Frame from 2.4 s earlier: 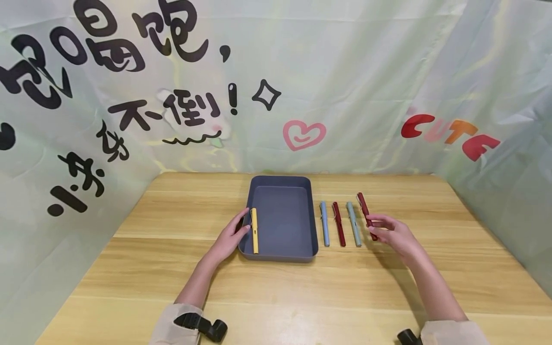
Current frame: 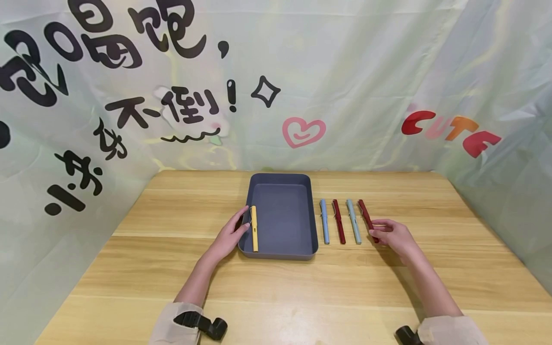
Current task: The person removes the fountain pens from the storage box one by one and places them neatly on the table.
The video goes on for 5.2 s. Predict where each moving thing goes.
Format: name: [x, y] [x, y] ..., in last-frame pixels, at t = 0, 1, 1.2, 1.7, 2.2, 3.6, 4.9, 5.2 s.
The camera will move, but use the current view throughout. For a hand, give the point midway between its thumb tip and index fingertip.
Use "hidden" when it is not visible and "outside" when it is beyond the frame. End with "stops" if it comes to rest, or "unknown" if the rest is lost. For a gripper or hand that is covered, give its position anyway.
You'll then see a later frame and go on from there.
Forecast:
right hand: [376, 228] [377, 232] [377, 232] [377, 232] [377, 227] [302, 219] [255, 234] [254, 235]

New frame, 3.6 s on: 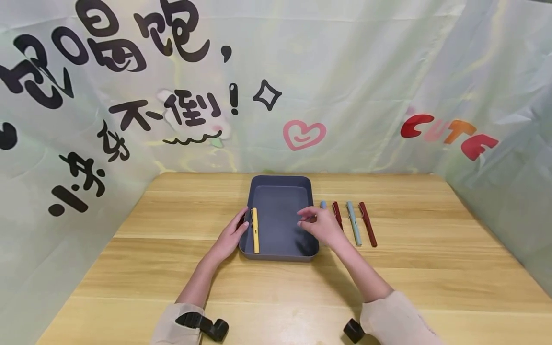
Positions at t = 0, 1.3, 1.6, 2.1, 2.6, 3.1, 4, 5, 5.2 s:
yellow fountain pen: [255, 230] [255, 230] [255, 229] [266, 227] stops
right hand: [303, 220] [256, 236] [255, 236] [265, 234] [270, 232] [273, 231] [273, 237] [272, 234] [274, 232]

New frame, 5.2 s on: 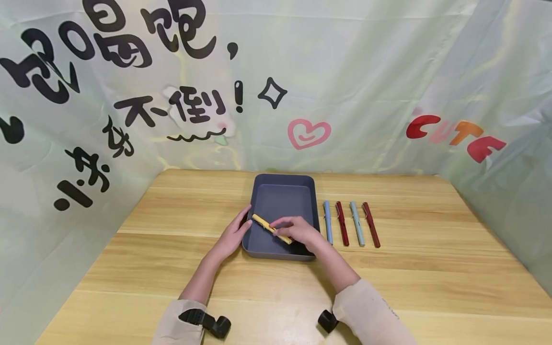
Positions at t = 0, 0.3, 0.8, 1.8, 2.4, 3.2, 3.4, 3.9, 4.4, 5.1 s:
yellow fountain pen: [272, 229] [273, 228] [273, 226] [278, 217] [281, 215] [295, 210] [300, 209] [310, 208] [321, 208] [336, 210]
right hand: [277, 231] [280, 229] [280, 231] [284, 226] [289, 224] [303, 219] [308, 219] [319, 218] [330, 217] [346, 219]

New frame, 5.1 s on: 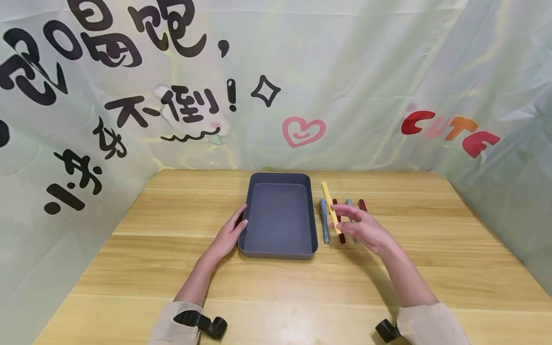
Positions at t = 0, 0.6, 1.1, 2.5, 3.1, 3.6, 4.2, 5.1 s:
yellow fountain pen: [331, 208] [344, 209] [357, 210] [382, 215] [384, 218] stops
right hand: [341, 217] [354, 219] [365, 220] [391, 225] stops

